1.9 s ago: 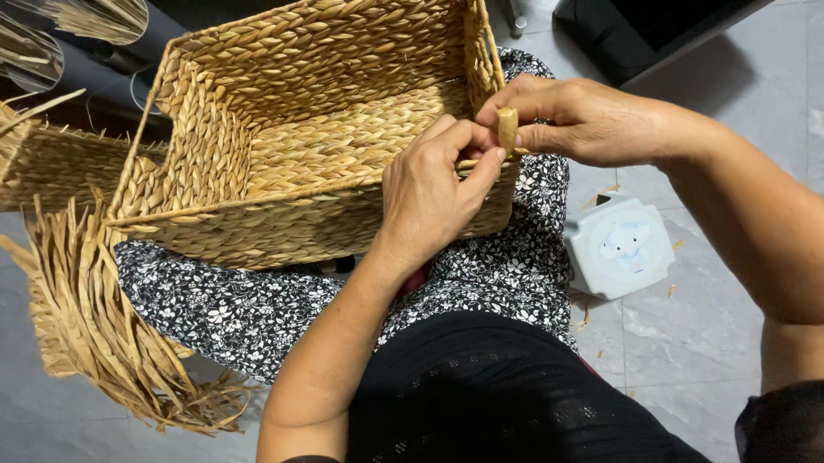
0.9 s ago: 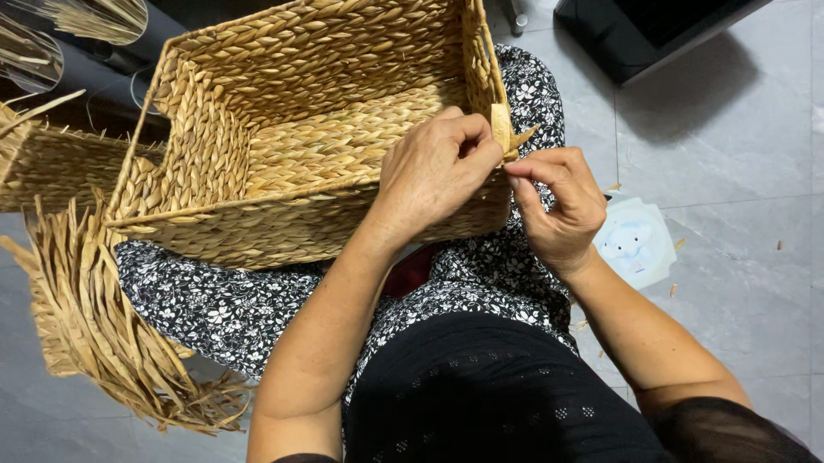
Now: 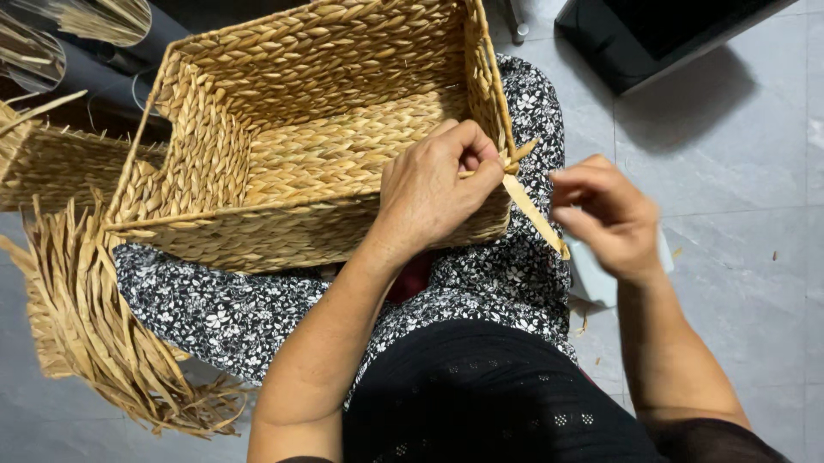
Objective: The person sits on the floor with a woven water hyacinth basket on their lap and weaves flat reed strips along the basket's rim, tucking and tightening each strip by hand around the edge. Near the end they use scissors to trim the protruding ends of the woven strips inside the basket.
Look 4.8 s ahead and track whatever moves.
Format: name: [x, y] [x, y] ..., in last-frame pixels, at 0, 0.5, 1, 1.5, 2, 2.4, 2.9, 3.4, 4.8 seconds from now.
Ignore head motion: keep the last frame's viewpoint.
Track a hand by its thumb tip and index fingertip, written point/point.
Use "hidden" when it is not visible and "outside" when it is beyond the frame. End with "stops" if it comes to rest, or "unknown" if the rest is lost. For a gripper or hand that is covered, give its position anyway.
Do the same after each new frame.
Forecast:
flat tan reed strip: [533, 212] [566, 197] [519, 102] [526, 128] [513, 144] [511, 155] [509, 145] [504, 160] [531, 206]
left hand: [494, 162]/[481, 167] [499, 178]/[507, 163] [516, 168]/[494, 166] [503, 177]/[491, 161] [496, 176]/[477, 155] [496, 184]/[481, 158] [514, 170]/[492, 161] [502, 152]/[481, 167] [480, 167]/[482, 153]
right hand: [559, 211]/[555, 192] [565, 204]/[551, 195] [538, 91]/[540, 54] [535, 93]/[529, 84] [510, 141]/[502, 124] [502, 160]/[491, 146] [533, 162]/[509, 136] [492, 195]/[504, 183] [572, 219]/[547, 225]

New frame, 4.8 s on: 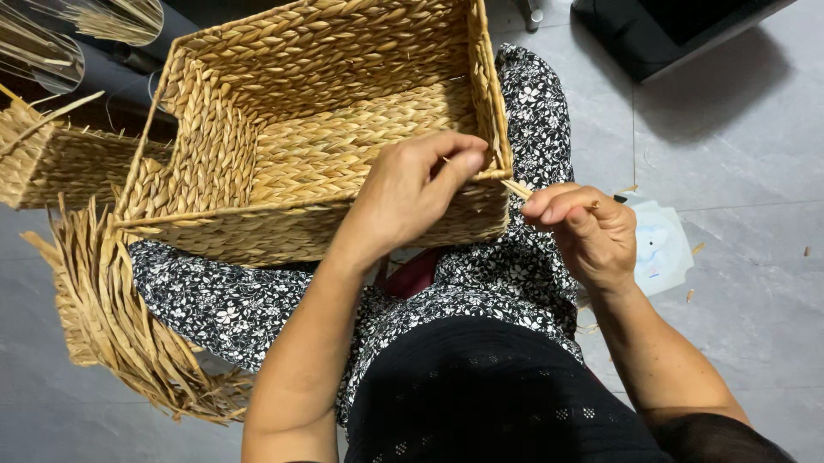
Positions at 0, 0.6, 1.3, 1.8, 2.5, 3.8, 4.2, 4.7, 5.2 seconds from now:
flat tan reed strip: [534, 198] [526, 200] [526, 193] [530, 196] [509, 181] [496, 188] [501, 189] [495, 163] [476, 149]
left hand: [480, 160]/[483, 145] [499, 155]/[484, 163] [492, 157]/[481, 155] [512, 170]/[507, 165] [494, 150]/[492, 140] [483, 163]/[475, 155] [488, 163]/[483, 154] [471, 143]/[467, 144] [452, 128]/[441, 124]
right hand: [575, 212]/[550, 217] [567, 227]/[543, 226] [575, 170]/[566, 166] [578, 184]/[573, 169] [517, 156]/[526, 145] [500, 156]/[502, 148] [506, 157]/[516, 142] [519, 192]/[531, 159] [528, 153]/[526, 139]

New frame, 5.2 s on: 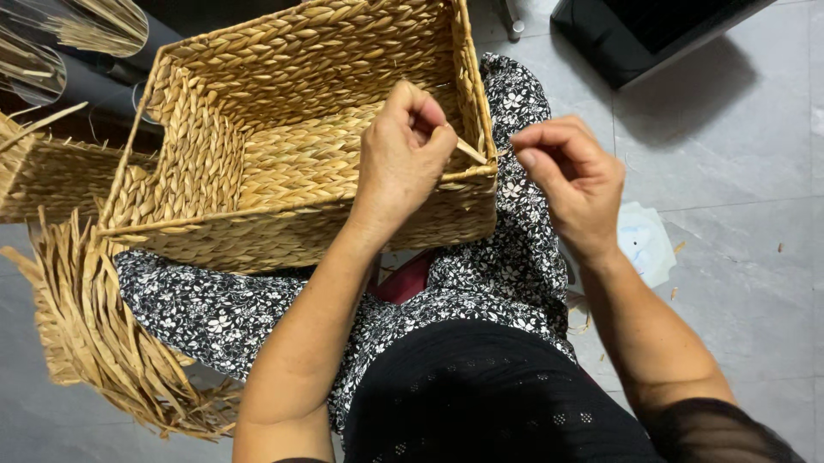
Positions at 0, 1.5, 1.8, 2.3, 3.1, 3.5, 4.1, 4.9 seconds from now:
flat tan reed strip: [466, 149] [480, 162] [479, 167] [478, 176] [463, 176] [477, 170] [448, 172] hidden
left hand: [442, 129]/[431, 126] [479, 173]/[463, 161] [483, 179]/[474, 171] [476, 184]/[461, 183] [442, 178]/[428, 161] [462, 171]/[451, 161] [454, 152]/[474, 147] [443, 167]/[441, 137]
right hand: [518, 152]/[516, 139] [490, 164]/[481, 157] [492, 161]/[464, 154] [498, 144]/[466, 113] [478, 177]/[487, 164] [492, 173]/[505, 166] [479, 163]/[502, 164] [487, 184]/[496, 128]

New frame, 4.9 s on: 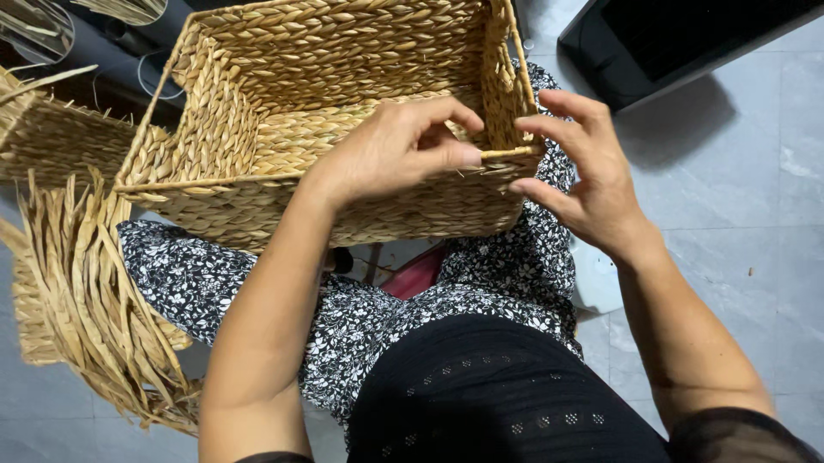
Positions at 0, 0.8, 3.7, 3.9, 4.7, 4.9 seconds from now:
large metal scissors: hidden hidden hidden [714, 60] [669, 212] [665, 213]
left hand: [472, 163]/[470, 135] [386, 201]/[370, 158] [531, 182]/[512, 188] [544, 181]/[513, 187] [536, 167]/[519, 173] [543, 167]/[524, 172]

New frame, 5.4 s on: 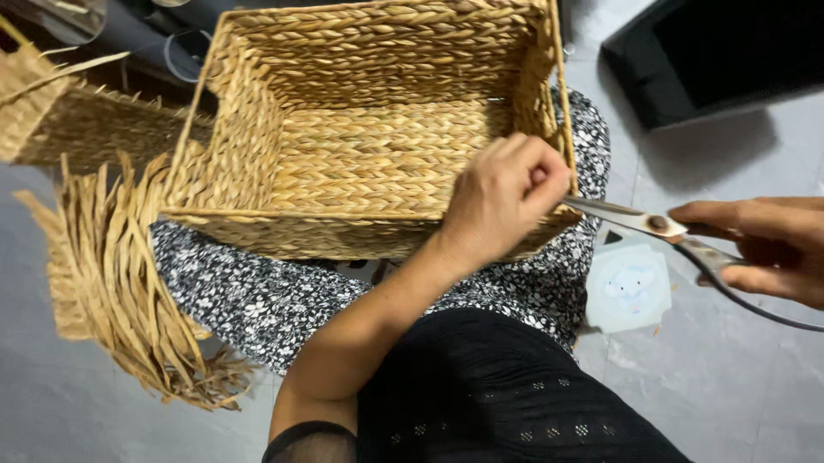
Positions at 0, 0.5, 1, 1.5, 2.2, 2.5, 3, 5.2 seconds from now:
rectangular woven basket with handle slots: [376, 132] [405, 126] [402, 126] [395, 121] [405, 139] [394, 130] [384, 139] [348, 134]
large metal scissors: [689, 242] [621, 129] [626, 105] [671, 117] [709, 130] [662, 104] [628, 115] [476, 214]
left hand: [564, 171]/[549, 175] [190, 112]/[158, 91] [221, 135]/[222, 110] [180, 219]/[156, 183] [214, 233]/[188, 199] [217, 213]/[193, 182] [214, 172]/[191, 142] [380, 88]/[389, 88]
right hand: [707, 276]/[678, 217] [613, 152]/[607, 133] [613, 125]/[616, 104] [660, 137]/[649, 135] [702, 116]/[679, 121] [670, 116]/[647, 112] [627, 119]/[605, 112] [488, 240]/[479, 200]

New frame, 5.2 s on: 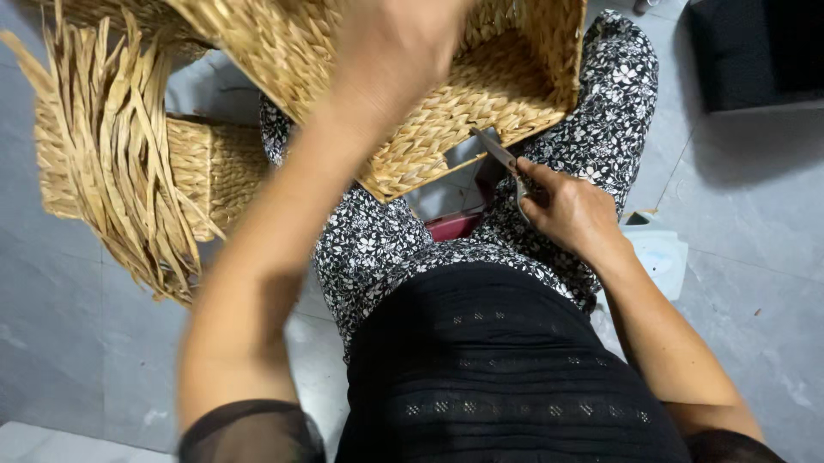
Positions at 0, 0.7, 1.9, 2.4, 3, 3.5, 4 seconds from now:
rectangular woven basket with handle slots: [412, 51] [410, 51] [436, 44] hidden hidden [430, 55] [429, 59]
large metal scissors: [518, 174] [532, 150] [545, 168] [522, 175] [513, 163] [507, 161] [501, 160]
left hand: [463, 0]/[472, 3] [476, 110]/[474, 106] outside unknown
right hand: [524, 204]/[524, 160] [540, 189]/[539, 139] [547, 203]/[555, 159] [522, 208]/[528, 163] [515, 197]/[525, 148] [506, 196]/[515, 150] [499, 193]/[508, 145]

